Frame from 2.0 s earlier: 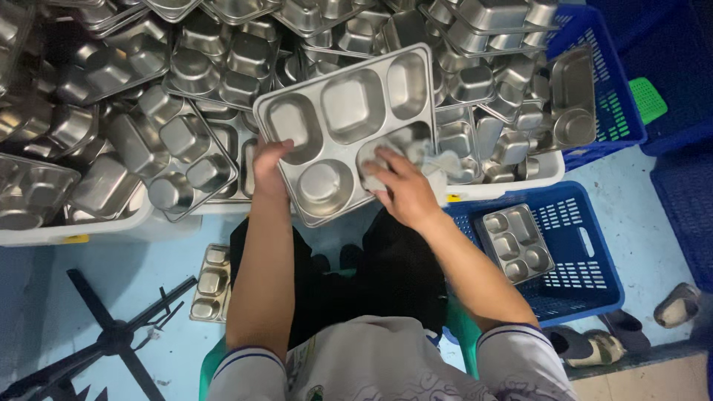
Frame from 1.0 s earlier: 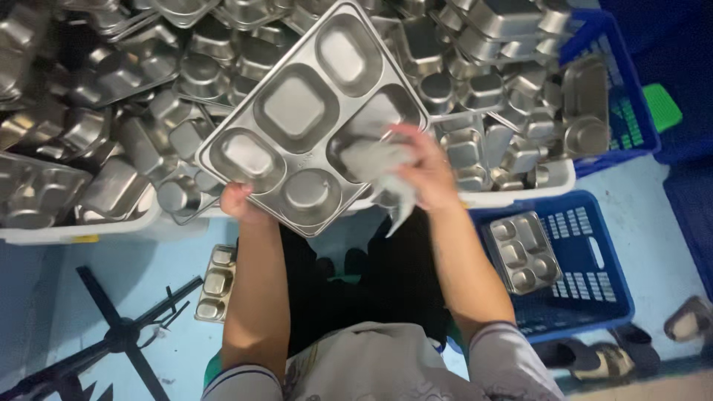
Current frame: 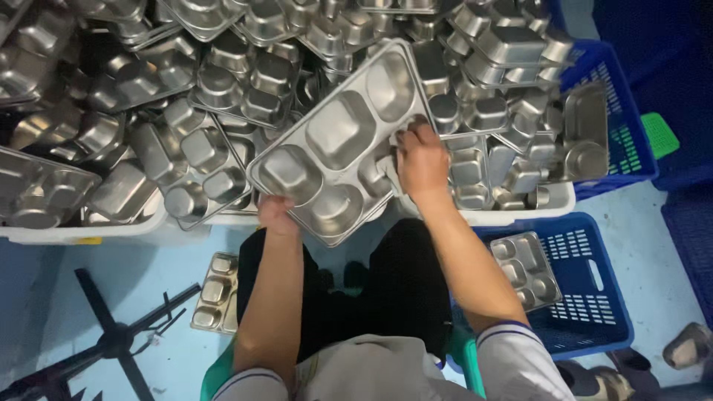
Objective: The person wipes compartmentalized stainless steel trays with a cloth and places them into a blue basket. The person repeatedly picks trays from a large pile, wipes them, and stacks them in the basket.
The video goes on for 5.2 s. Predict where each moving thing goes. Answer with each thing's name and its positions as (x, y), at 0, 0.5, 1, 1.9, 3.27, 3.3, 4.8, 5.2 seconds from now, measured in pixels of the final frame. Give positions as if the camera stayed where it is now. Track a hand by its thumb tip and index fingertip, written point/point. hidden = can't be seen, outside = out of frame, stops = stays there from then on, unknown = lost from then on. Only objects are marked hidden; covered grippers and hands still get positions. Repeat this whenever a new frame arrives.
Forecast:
gray cloth: (392, 167) (465, 175) (384, 243) (471, 372) (353, 172) (360, 172) (573, 66) (450, 73)
steel compartment tray: (340, 139) (342, 134) (429, 116) (497, 295) (517, 268) stops
steel compartment tray: (513, 36) (513, 36) (513, 36) (513, 36) (513, 36) (513, 36) (530, 6) (404, 41)
left hand: (282, 197)/(280, 171) (268, 176)/(276, 150) (355, 177)/(351, 140) (469, 275)/(454, 255) (380, 192)/(378, 180) (378, 190)/(376, 180) (439, 57)/(437, 29) (352, 109)/(352, 99)
right hand: (400, 145)/(399, 132) (529, 164)/(523, 157) (419, 213)/(437, 188) (506, 349)/(511, 343) (394, 176)/(379, 173) (394, 178)/(379, 172) (538, 86)/(534, 77) (415, 94)/(424, 78)

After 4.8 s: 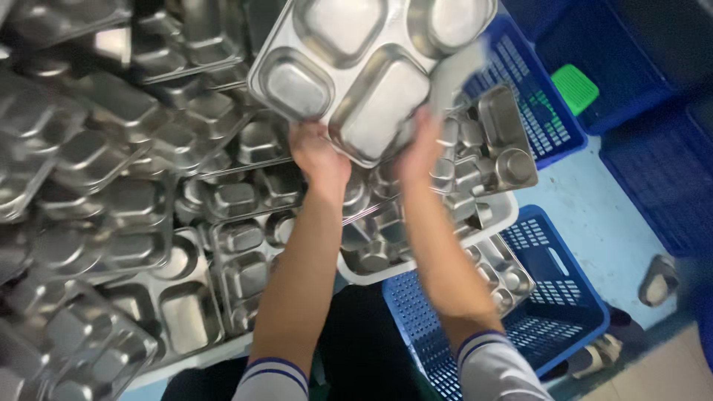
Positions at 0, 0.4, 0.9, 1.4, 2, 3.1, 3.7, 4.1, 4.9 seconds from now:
gray cloth: (455, 78) (322, 152) (334, 127) (339, 276) (340, 201) (254, 365) (403, 277) (450, 367) (563, 366)
steel compartment tray: (373, 50) (258, 143) (230, 182) (231, 189) (256, 265) (248, 242) (269, 216) (466, 223) (505, 289)
left hand: (314, 126)/(300, 96) (242, 223)/(238, 211) (205, 298)/(197, 271) (113, 356)/(122, 296) (117, 332)/(152, 288) (165, 359)/(147, 300) (161, 333)/(173, 286) (379, 291)/(383, 255) (446, 299)/(434, 275)
right hand: (429, 112)/(423, 100) (294, 190)/(300, 163) (340, 193)/(321, 166) (364, 223)/(342, 204) (388, 199)/(361, 179) (269, 356)/(253, 334) (441, 282)/(422, 245) (507, 332)/(499, 323) (579, 369)/(584, 361)

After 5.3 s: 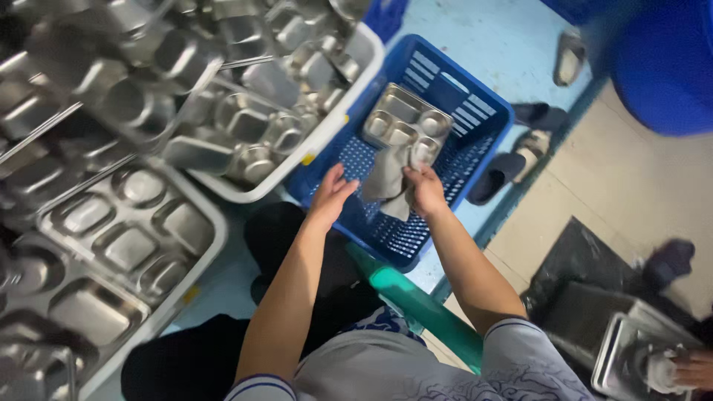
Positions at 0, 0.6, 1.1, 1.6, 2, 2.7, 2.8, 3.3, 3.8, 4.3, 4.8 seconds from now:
gray cloth: (389, 180) (199, 236) (239, 143) (228, 22) outside (198, 80) (97, 110) (81, 86) (101, 193) (183, 186) (189, 194)
steel compartment tray: (90, 3) (90, 3) (90, 3) (90, 3) outside (53, 163) (57, 197) (38, 279) outside (6, 367) outside
left hand: (354, 184)/(341, 164) (180, 228)/(179, 220) (192, 188)/(174, 159) (194, 78)/(135, 40) (101, 72)/(58, 64) (69, 240)/(78, 205) (103, 229)/(110, 214) (86, 295)/(116, 276) outside outside outside
right hand: (407, 169)/(402, 167) (222, 184)/(216, 176) (271, 124)/(249, 112) outside outside (190, 124)/(190, 115) (130, 187)/(130, 137) (84, 111)/(93, 65) (108, 213)/(94, 188) (158, 154)/(152, 155) (169, 166)/(157, 154)

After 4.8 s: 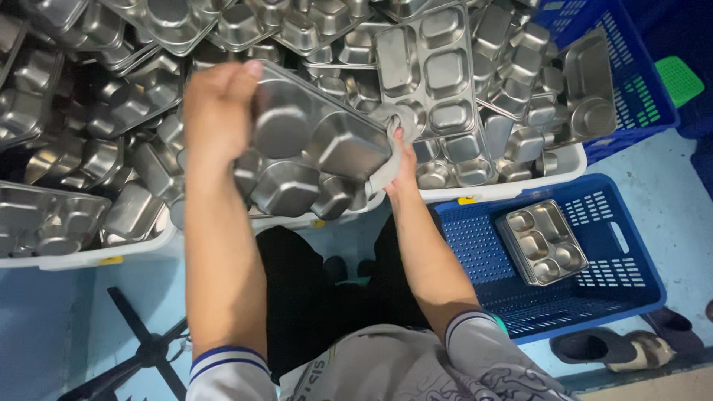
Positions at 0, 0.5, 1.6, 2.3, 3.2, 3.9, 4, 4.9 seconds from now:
gray cloth: (387, 156) (391, 153) (447, 116) (432, 146) (391, 152) (394, 136) (375, 150) (449, 169)
steel compartment tray: (306, 145) (287, 116) (349, 179) (308, 143) (325, 134) (344, 135) (335, 127) (331, 132)
left hand: (255, 67)/(257, 94) (162, 101)/(188, 101) (274, 168)/(282, 151) (228, 160)/(250, 138) (267, 174)/(254, 124) (278, 164)/(279, 143) (274, 172)/(283, 153) (265, 164)/(278, 145)
right hand: (401, 130)/(390, 119) (402, 129)/(391, 123) (429, 135)/(422, 129) (412, 154)/(417, 139) (377, 172)/(390, 140) (385, 142)/(409, 119) (356, 172)/(372, 136) (471, 172)/(473, 156)

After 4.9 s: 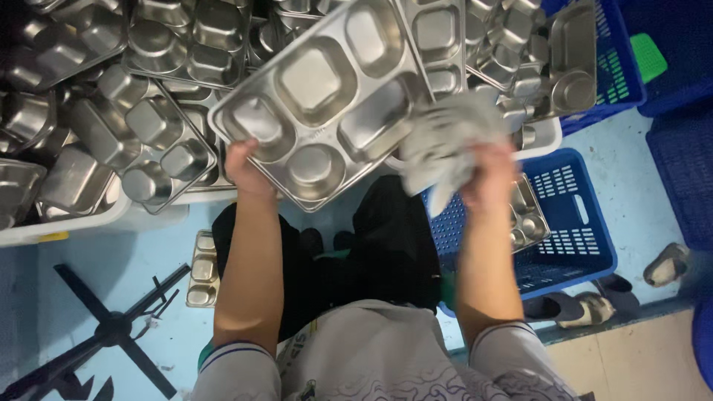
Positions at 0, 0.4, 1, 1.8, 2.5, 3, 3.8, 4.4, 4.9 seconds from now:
gray cloth: (451, 143) (473, 224) (543, 327) (512, 228) (356, 162) (350, 163) (363, 164) (400, 150) (454, 90)
steel compartment tray: (321, 98) (505, 104) (510, 263) (527, 214) stops
steel compartment tray: (431, 36) (431, 36) (431, 36) (431, 36) (431, 36) (431, 36) (431, 36) (431, 36) (405, 24)
left hand: (248, 138)/(261, 115) (458, 164)/(450, 122) (486, 228)/(486, 218) (497, 219)/(496, 195) (342, 145)/(330, 133) (332, 146)/(337, 137) (333, 172)/(310, 142) (409, 176)/(405, 166) (367, 109)/(363, 100)
right hand: (476, 146)/(478, 127) (518, 193)/(533, 180) (545, 317)/(554, 312) (521, 238)/(534, 220) (380, 160)/(381, 152) (389, 152)/(395, 146) (381, 145)/(388, 121) (431, 163)/(419, 156) (456, 96)/(466, 86)

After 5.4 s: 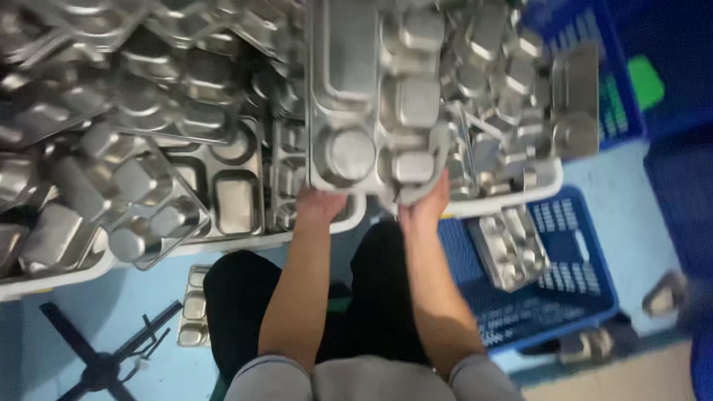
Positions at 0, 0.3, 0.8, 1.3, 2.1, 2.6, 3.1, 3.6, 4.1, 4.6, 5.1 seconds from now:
gray cloth: (429, 173) (370, 215) (312, 211) (332, 202) (366, 194) (360, 219) (350, 246) (389, 130) (373, 175) (395, 189) (429, 161)
steel compartment tray: (377, 95) (314, 188) (297, 382) (288, 318) (331, 305) (311, 259) (289, 211) (334, 348) (291, 287) (309, 280) (327, 341)
left hand: (319, 168)/(328, 146) (303, 188)/(312, 158) (323, 199)/(338, 183) (309, 180)/(325, 166) (306, 195)/(324, 182) (299, 200)/(307, 178) (257, 201)/(267, 181) (344, 287)/(344, 189) (270, 226)/(285, 176) (252, 212)/(279, 187) (255, 225)/(249, 173)
right hand: (442, 170)/(431, 154) (393, 199)/(386, 185) (319, 262)/(318, 209) (321, 225)/(341, 169) (350, 244)/(346, 205) (354, 222)/(365, 190) (368, 222)/(367, 208) (392, 156)/(401, 108) (361, 175)/(388, 138) (393, 162)/(392, 148) (432, 165)/(417, 157)

